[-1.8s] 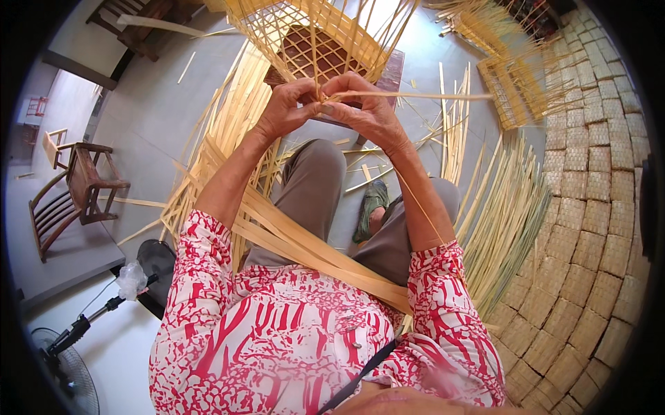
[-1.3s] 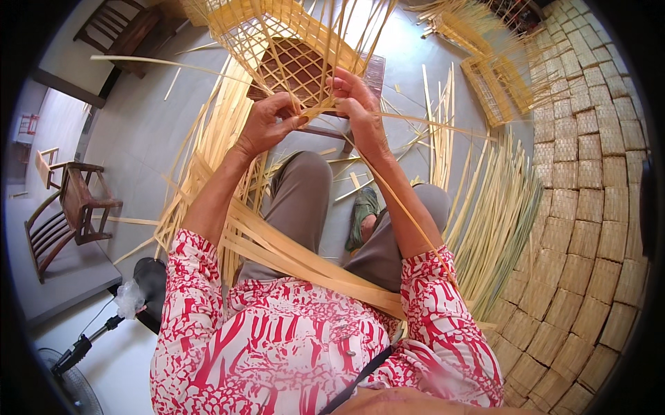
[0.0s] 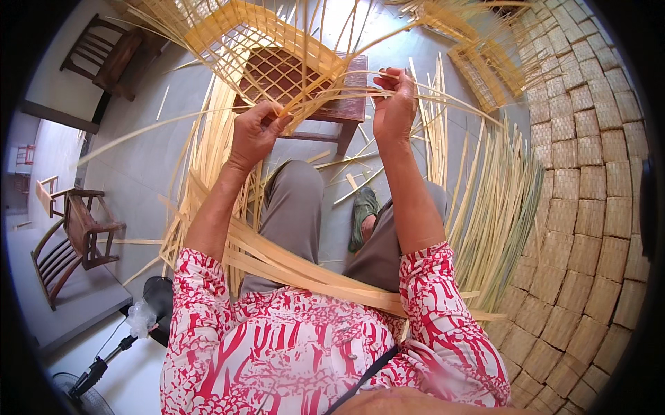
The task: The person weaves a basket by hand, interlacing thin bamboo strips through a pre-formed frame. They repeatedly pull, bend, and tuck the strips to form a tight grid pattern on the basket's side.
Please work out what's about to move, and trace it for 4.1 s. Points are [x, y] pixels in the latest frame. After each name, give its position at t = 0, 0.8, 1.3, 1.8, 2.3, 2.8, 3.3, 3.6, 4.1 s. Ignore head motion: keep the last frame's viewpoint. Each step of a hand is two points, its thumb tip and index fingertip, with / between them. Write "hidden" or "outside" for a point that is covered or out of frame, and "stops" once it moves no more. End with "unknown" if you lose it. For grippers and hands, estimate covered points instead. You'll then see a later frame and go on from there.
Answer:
unfinished woven bamboo basket: [272, 57] [260, 66] [263, 84] [275, 87] [307, 69] [313, 69] [321, 70] [312, 94] [309, 98]
thin yellow bamboo strip: [317, 85] [276, 87] [276, 94] [281, 97] [300, 108] [312, 106] [320, 107] [318, 109] [334, 111]
left hand: [288, 117]/[285, 113] [230, 122]/[230, 120] [230, 111]/[230, 108] [243, 104]/[242, 102] [260, 85]/[249, 68] [263, 82]/[252, 67] [276, 86]/[260, 76] [285, 123]/[279, 114] [328, 112]/[330, 103]
right hand: [407, 72]/[390, 74] [328, 65]/[327, 53] [330, 80]/[332, 78] [345, 91]/[343, 89] [358, 114]/[356, 113] [352, 115]/[355, 115] [362, 119]/[359, 117] [360, 116]/[359, 112] [349, 116]/[347, 114]

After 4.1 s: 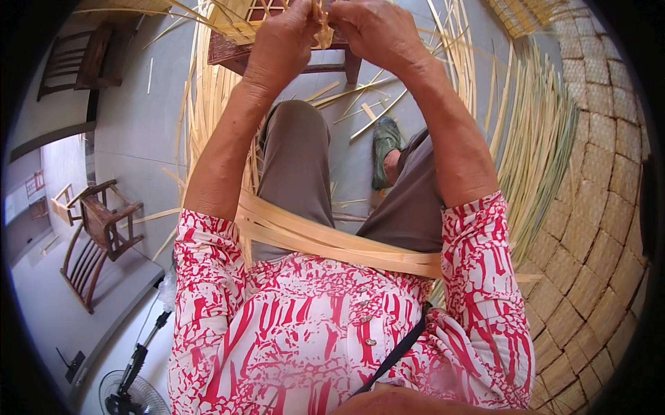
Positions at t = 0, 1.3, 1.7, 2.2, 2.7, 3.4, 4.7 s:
unfinished woven bamboo basket: [286, 12] [262, 38] outside outside outside outside outside
thin yellow bamboo strip: [322, 21] [275, 56] [293, 32] [285, 37] [287, 35] [303, 11] outside
left hand: [315, 24]/[316, 13] [273, 69]/[272, 51] [261, 51]/[255, 49] [278, 49]/[267, 47] [279, 42]/[271, 38] [268, 46]/[267, 40] [264, 43]/[265, 37]
right hand: [343, 24]/[341, 22] [293, 53]/[307, 43] [317, 34]/[311, 33] [308, 8]/[291, 10] [302, 6]/[295, 18] outside outside

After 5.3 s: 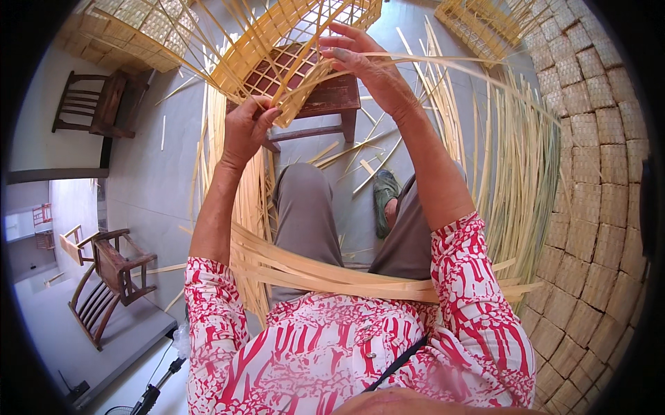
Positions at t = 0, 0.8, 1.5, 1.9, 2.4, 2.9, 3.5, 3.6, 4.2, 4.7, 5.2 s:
unfinished woven bamboo basket: [291, 54] [304, 50] [280, 76] [281, 80] [291, 72] [294, 59] [292, 51] [288, 51] [286, 66] [297, 85] [291, 96]
thin yellow bamboo strip: [301, 60] [309, 69] [298, 78] [297, 79] [297, 86] [310, 83] [304, 85] [303, 84] [297, 71] [294, 98] [310, 100]
left hand: [277, 109]/[271, 105] [265, 103]/[260, 108] [251, 117]/[254, 91] [243, 121]/[241, 99] [259, 133]/[256, 122] [292, 90]/[291, 85] [295, 88]/[293, 83] [295, 86]/[293, 82] [295, 75]/[292, 73] [272, 99]/[266, 98] [300, 106]/[303, 96]
right hand: [338, 52]/[333, 28] [366, 34]/[361, 34] [358, 46]/[352, 47] [348, 53]/[343, 54] [329, 73]/[325, 74] [318, 89]/[314, 74] [301, 71]/[297, 72] [304, 67]/[299, 71] [298, 69]/[298, 62] [330, 81]/[326, 87] [325, 97]/[322, 96]

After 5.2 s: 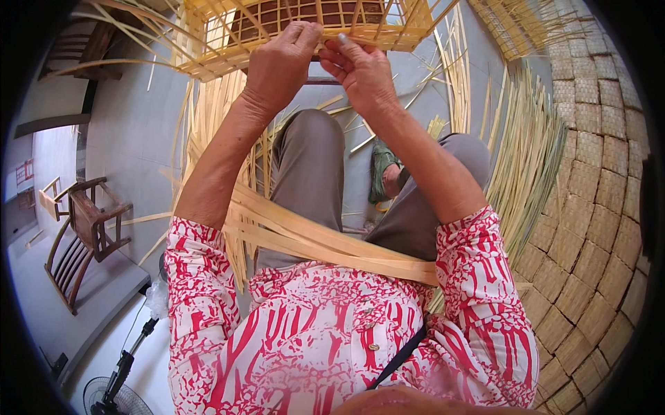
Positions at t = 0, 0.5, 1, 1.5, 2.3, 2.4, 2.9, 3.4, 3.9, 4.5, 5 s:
unfinished woven bamboo basket: [301, 29] [307, 23] [296, 5] [285, 6] [283, 11] [289, 7] [304, 15] [310, 15] [311, 19] [310, 34] [301, 32]
thin yellow bamboo strip: [324, 36] [327, 37] [326, 39] [331, 24] [353, 13] [352, 11] [343, 15] [343, 20] [341, 25] [338, 36] [339, 39]
left hand: [311, 42]/[317, 30] [310, 39]/[312, 32] [311, 39]/[311, 33] [320, 25]/[318, 20] [325, 11]/[323, 10] [325, 10]/[323, 9] [309, 12]/[311, 11] [313, 15]/[317, 11] [313, 20]/[315, 15] [309, 33]/[314, 26] [318, 36]/[328, 21]
right hand: [343, 36]/[338, 35] [340, 43]/[342, 37] [330, 30]/outside [357, 9]/[351, 15] [376, 16]/outside [375, 13]/[383, 5] [368, 11]/[372, 9] [369, 15]/[374, 13] [367, 19]/[374, 18] [374, 23]/[374, 24] [362, 32]/[371, 32]

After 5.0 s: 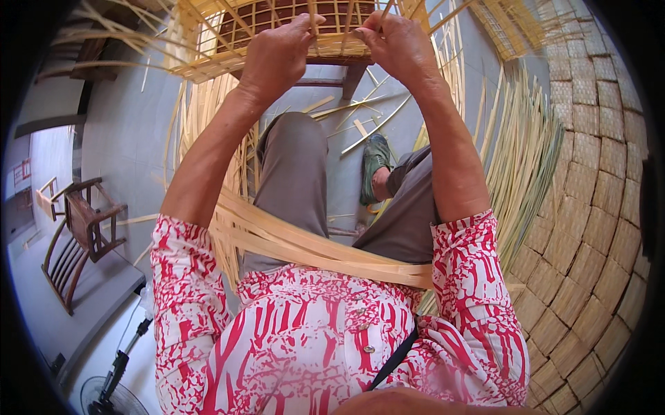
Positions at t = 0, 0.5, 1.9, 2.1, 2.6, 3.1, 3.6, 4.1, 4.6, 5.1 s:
unfinished woven bamboo basket: [296, 29] [296, 31] [350, 15] [335, 19] [316, 33] [316, 33] [316, 33] [316, 33] outside outside
long yellow bamboo strip: hidden hidden hidden hidden [289, 182] [301, 184] [201, 120] [271, 72] [335, 57] [313, 29]
bundle of wide bamboo strips: [317, 252] [317, 252] [317, 252] [317, 252] [281, 226] [301, 230] [311, 214] stops
left hand: [313, 34]/[323, 18] [322, 8]/[320, 2] [197, 26]/[199, 15] [212, 80]/[210, 76] [232, 152]/[228, 153] [250, 172]/[248, 160] [288, 148]/[281, 129] [368, 93]/[350, 84] outside outside
right hand: [357, 31]/[367, 31] [356, 31]/[361, 34] [378, 16]/[380, 15] [398, 18]/outside [340, 185]/[336, 189] [350, 210]/[354, 213] [420, 166]/[415, 166] [420, 105]/[423, 116] [399, 56]/[398, 55] [358, 31]/[362, 29]

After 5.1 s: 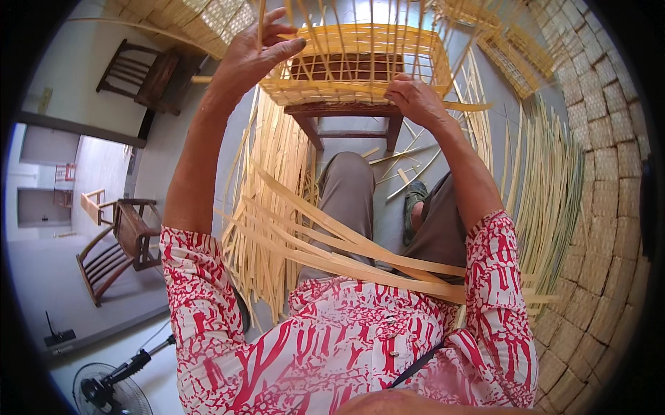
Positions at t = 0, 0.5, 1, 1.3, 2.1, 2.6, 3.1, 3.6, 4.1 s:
unfinished woven bamboo basket: [355, 67] [376, 66] [384, 59] [391, 58] [314, 58] [305, 61] [309, 72] [314, 70] [341, 69]
long yellow bamboo strip: [353, 93] [365, 81] [358, 81] [358, 80] [524, 99] [629, 121] outside [386, 67] [339, 64]
left hand: [298, 40]/[289, 15] [322, 34]/[314, 13] [382, 31]/[378, 12] [423, 19]/[414, 8] [371, 49]/[391, 40] [368, 49]/[393, 46] [379, 63]/[393, 53] [373, 2]/outside [255, 62]/[249, 45]
right hand: [389, 94]/[392, 92] [379, 86]/[379, 86] [369, 84]/[369, 84] [368, 84]/[371, 84] [576, 164]/[570, 150] [617, 144]/[614, 130] [494, 24]/[478, 4] [470, 104]/[460, 98] [456, 102]/[451, 80]

